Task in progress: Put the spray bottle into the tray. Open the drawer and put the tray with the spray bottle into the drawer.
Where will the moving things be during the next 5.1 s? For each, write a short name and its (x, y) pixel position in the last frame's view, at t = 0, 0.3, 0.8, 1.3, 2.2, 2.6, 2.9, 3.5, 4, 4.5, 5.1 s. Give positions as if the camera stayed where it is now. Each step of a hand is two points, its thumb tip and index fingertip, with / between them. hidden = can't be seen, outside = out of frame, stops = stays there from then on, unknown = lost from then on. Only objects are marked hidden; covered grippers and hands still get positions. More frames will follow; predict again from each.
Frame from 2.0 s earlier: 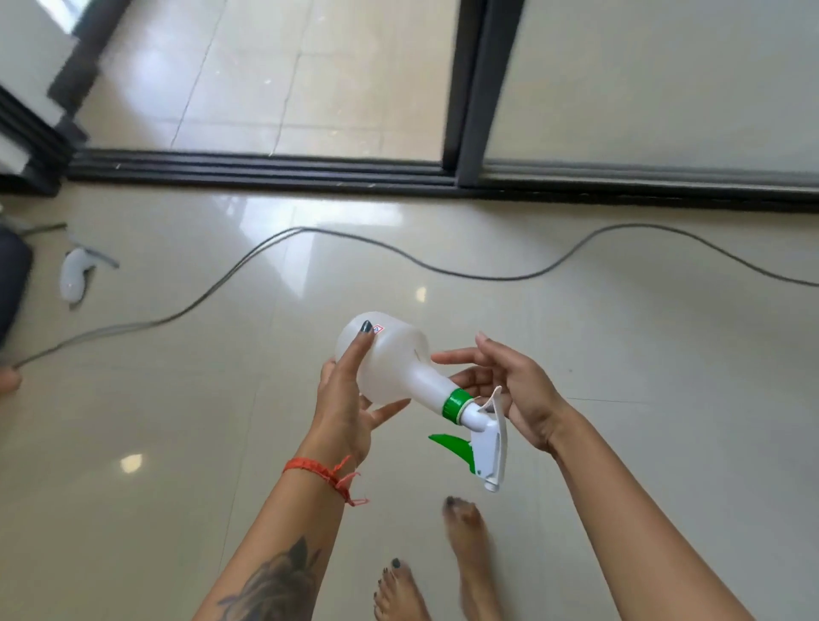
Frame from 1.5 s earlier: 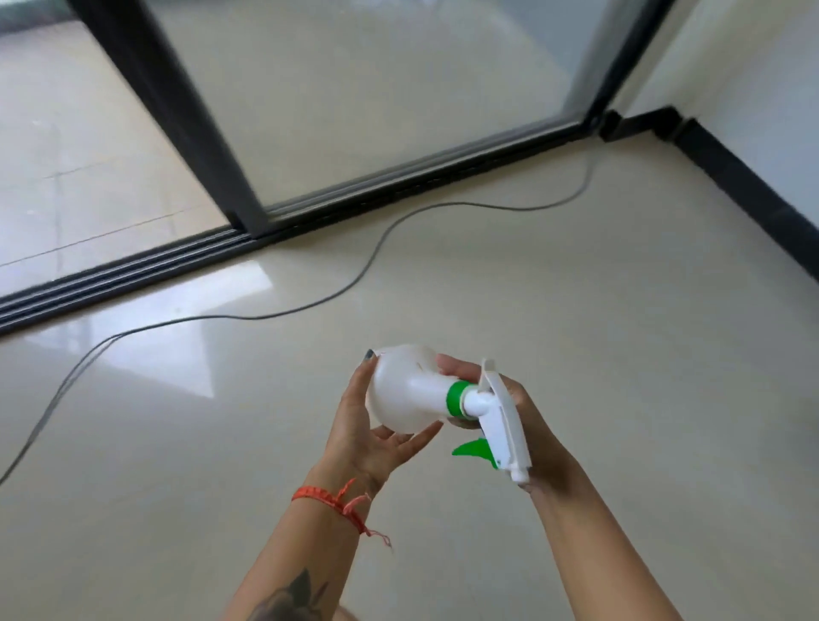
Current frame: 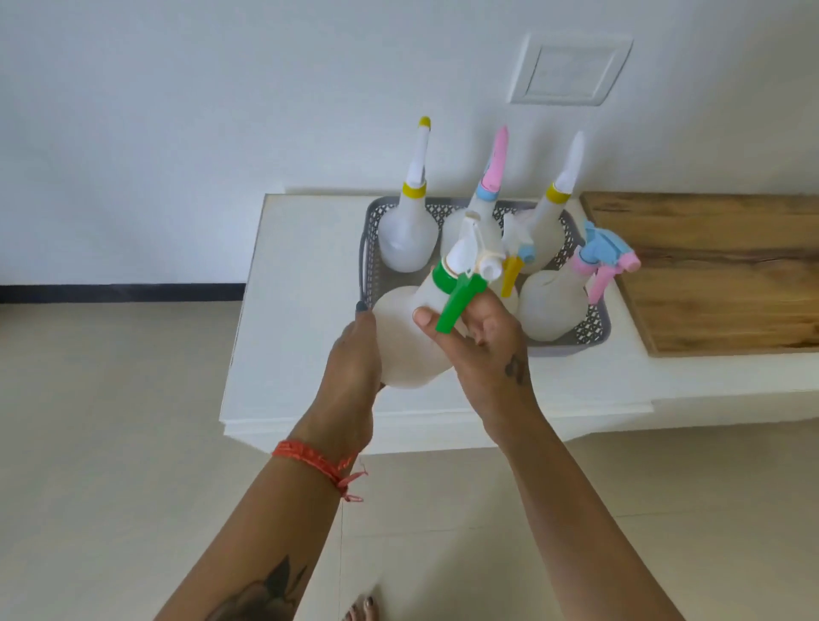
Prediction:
white spray bottle with green trigger: (420, 323) (417, 266) (407, 281) (408, 286) stops
white drawer: (435, 433) (435, 433) (435, 433) (435, 433) (435, 433) (438, 431) (437, 433) (444, 437) (438, 437) (437, 444) (442, 456)
left hand: (367, 305)/(391, 316) (387, 276)/(408, 255) (382, 309)/(383, 279) (386, 311)/(389, 281) (320, 416)/(237, 411) (316, 410)/(216, 416) (315, 410)/(213, 419) (319, 418)/(237, 420) (456, 441)/(429, 418) (460, 482)/(437, 458) (465, 615)/(446, 563)
right hand: (418, 308)/(429, 284) (411, 251)/(425, 228) (407, 279)/(415, 257) (402, 284)/(417, 257) (588, 420)/(633, 419) (587, 412)/(649, 411) (590, 412)/(639, 408) (592, 424)/(650, 416) (467, 439)/(472, 425) (475, 474)/(474, 462) (488, 596)/(491, 569)

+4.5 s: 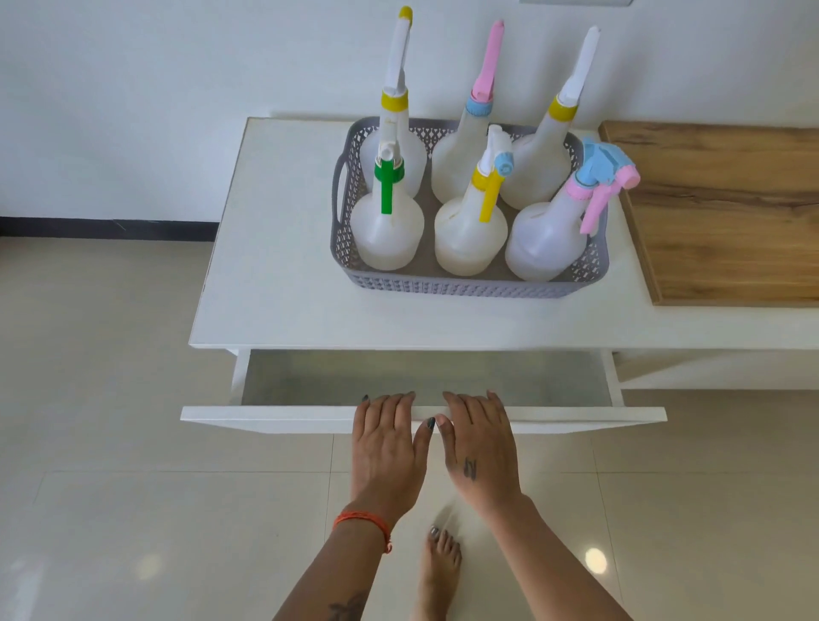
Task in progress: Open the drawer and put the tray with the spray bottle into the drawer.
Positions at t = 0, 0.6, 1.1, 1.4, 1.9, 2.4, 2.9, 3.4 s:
white drawer: (425, 389) (428, 423) (430, 452) (429, 466) (431, 488) (433, 487) (431, 495) (431, 495)
left hand: (427, 417)/(411, 395) (420, 541)/(409, 493) outside/(411, 578) outside outside outside (428, 424)/(406, 374) outside
right hand: (446, 412)/(448, 401) (449, 527)/(455, 503) (452, 612)/(458, 579) outside outside outside (506, 438)/(535, 389) outside

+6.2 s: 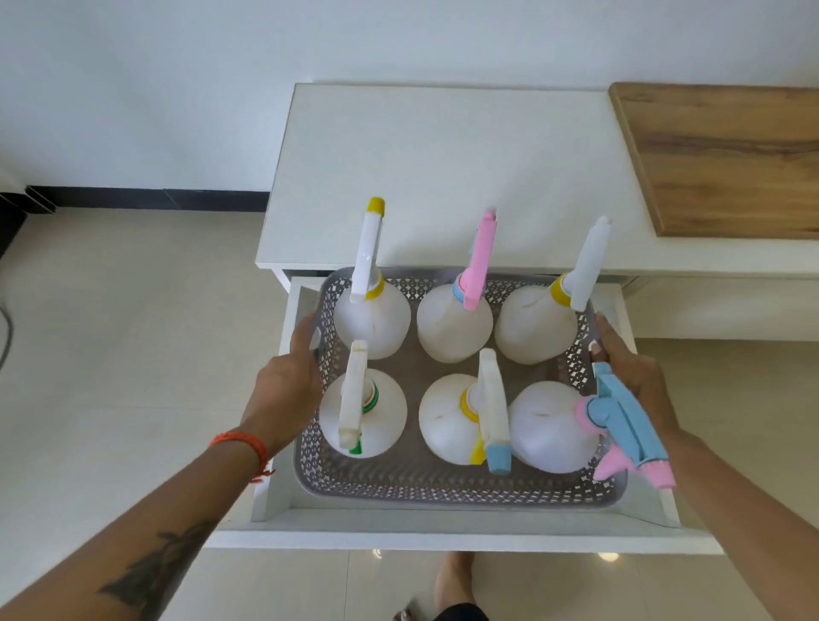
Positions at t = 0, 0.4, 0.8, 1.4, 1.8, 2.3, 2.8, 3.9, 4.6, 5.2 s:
white spray bottle with green trigger: (362, 410) (374, 424) (385, 420) (386, 418) (387, 417) (389, 418) (389, 418) (393, 317) hidden hidden
gray perforated plastic tray: (458, 388) (449, 404) (445, 400) (442, 396) (443, 395) (445, 395) (445, 395) (443, 307) hidden hidden
white drawer: (461, 416) (461, 416) (461, 416) (461, 416) (461, 416) (461, 416) (454, 395) (453, 329) (448, 294) (451, 286)
left hand: (320, 350)/(315, 307) (335, 379)/(325, 358) (349, 379)/(344, 361) (357, 381)/(348, 362) (359, 382)/(348, 360) (355, 412)/(344, 381) (409, 548)/(387, 503) (412, 377)/(385, 344) (413, 274)/(379, 253) (416, 264)/(385, 238)
right hand: (594, 350)/(598, 313) (559, 381)/(567, 341) (544, 379)/(546, 341) (529, 379)/(533, 351) (527, 370)/(536, 348) (589, 386)/(590, 367) (499, 552)/(518, 510) (480, 375)/(501, 342) (473, 270)/(502, 243) (470, 271)/(495, 237)

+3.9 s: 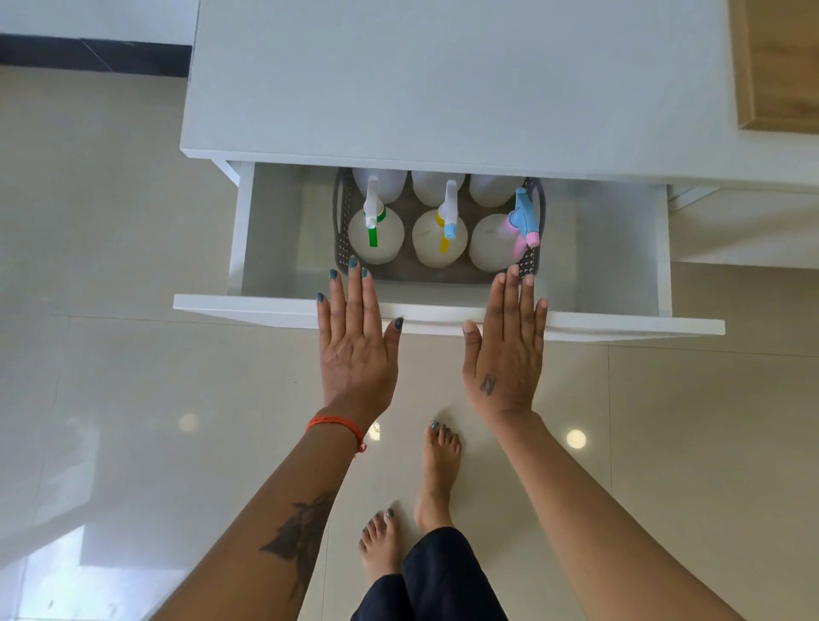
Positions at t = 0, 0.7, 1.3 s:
white drawer: (448, 250) (444, 203) (449, 193)
left hand: (392, 310)/(360, 268) (398, 174)/(353, 141) (402, 159)/(358, 118)
right hand: (476, 311)/(507, 271) (480, 172)/(524, 132) (475, 173)/(515, 122)

